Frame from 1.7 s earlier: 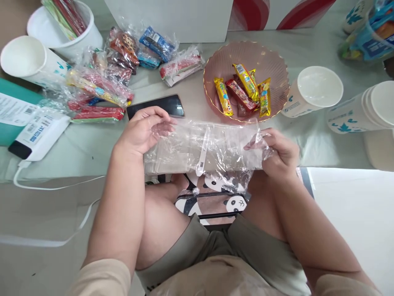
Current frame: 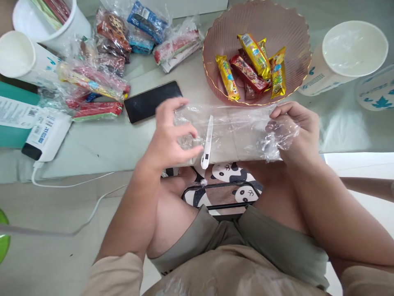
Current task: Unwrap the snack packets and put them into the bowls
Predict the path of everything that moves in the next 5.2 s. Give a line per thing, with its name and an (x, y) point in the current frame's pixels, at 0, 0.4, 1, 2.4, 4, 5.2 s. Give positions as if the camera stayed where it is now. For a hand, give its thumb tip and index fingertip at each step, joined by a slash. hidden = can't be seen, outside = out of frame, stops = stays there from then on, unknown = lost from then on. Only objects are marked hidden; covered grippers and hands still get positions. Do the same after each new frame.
clear plastic wrap sheet: (237, 133) (238, 136) (232, 135) (208, 145) (233, 90) (235, 154)
left hand: (198, 141)/(193, 137) (191, 136)/(193, 141) (183, 131)/(181, 136) (197, 157)/(212, 135) (212, 109)/(196, 124) (229, 134)/(220, 128)

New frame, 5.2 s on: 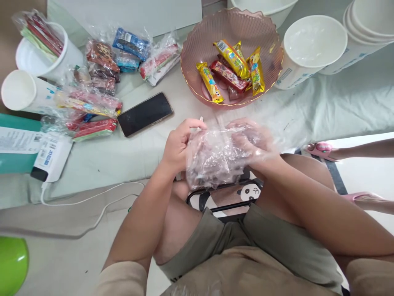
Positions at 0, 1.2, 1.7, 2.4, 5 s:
clear plastic wrap sheet: (222, 155) (219, 140) (222, 139) (218, 151) hidden
left hand: (212, 136)/(205, 132) (209, 155)/(203, 146) (212, 142)/(212, 135) (203, 153)/(206, 140) (161, 100)/(164, 116)
right hand: (228, 135)/(227, 131) (230, 144)/(234, 122) (224, 141)/(225, 135) (227, 142)/(226, 129) (184, 48)/(182, 34)

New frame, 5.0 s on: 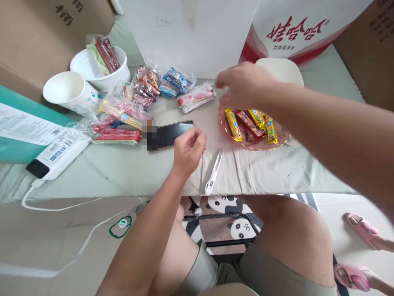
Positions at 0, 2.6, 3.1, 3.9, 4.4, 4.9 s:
white utility knife: (214, 173) (251, 162) (242, 163) (232, 163) (244, 165) (262, 167)
bundle of red, white and green snack packets: (197, 98) (203, 139) (215, 146) (183, 132) (225, 156) (206, 148)
clear plastic wrap sheet: (197, 98) (201, 139) (211, 142) (180, 131) (221, 154) (202, 149)
left hand: (208, 133)/(203, 144) (218, 148)/(201, 135) (230, 160)/(218, 152) (173, 131)/(165, 130) (227, 163)/(225, 159) (205, 147)/(199, 138)
right hand: (226, 98)/(225, 88) (241, 169)/(245, 161) (238, 167)/(235, 175) (237, 167)/(234, 166) (237, 175)/(234, 167) (232, 196)/(229, 196)

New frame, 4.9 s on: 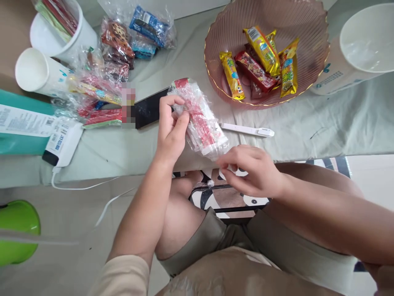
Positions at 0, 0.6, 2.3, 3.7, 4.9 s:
bundle of red, white and green snack packets: (198, 118) (223, 134) (221, 151) (242, 68) (242, 68)
clear plastic wrap sheet: (198, 120) (223, 158) hidden (71, 179) (228, 104)
left hand: (189, 115)/(183, 105) (217, 137)/(205, 122) unknown
right hand: (224, 170)/(218, 170) (220, 154)/(219, 132) (235, 145)/(198, 134) (229, 125)/(224, 74) (298, 101)/(276, 108)

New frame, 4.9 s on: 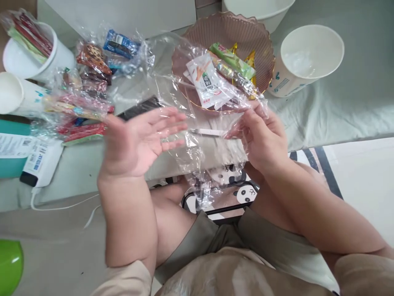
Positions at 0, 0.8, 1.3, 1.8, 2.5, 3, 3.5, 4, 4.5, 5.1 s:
clear plastic wrap sheet: (191, 115) (184, 153) (177, 143) (181, 137) (184, 181) (204, 99) (209, 142) (199, 153) (197, 140) (212, 139)
right hand: (243, 109)/(234, 115) (264, 107)/(287, 73) (268, 120)/(261, 122) (246, 121)/(249, 126) (214, 178)/(202, 138) (213, 138)/(219, 140) (232, 133)/(227, 143) (224, 159)/(218, 167) (212, 148)/(220, 114) (212, 142)/(219, 141)

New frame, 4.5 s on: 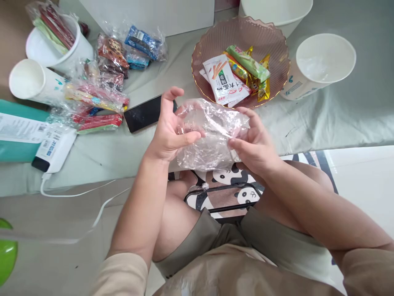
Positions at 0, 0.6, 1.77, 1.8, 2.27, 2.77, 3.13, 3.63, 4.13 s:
clear plastic wrap sheet: (211, 134) (228, 133) (244, 119) (246, 119) (280, 111) (336, 42) (329, 60) (320, 66) (311, 71)
left hand: (206, 136)/(186, 94) (219, 137)/(212, 134) (230, 135)/(234, 126) (234, 137)/(236, 126) (263, 122)/(253, 121) (305, 46)/(324, 26) (304, 59)/(302, 67) (316, 54)/(365, 28) (188, 107)/(194, 119)
right hand: (229, 140)/(236, 111) (229, 135)/(233, 135) (238, 143)/(237, 144) (242, 143)/(239, 145) (278, 117)/(293, 93) (356, 77)/(373, 62) (375, 78)/outside (374, 81)/outside (294, 108)/(306, 102)

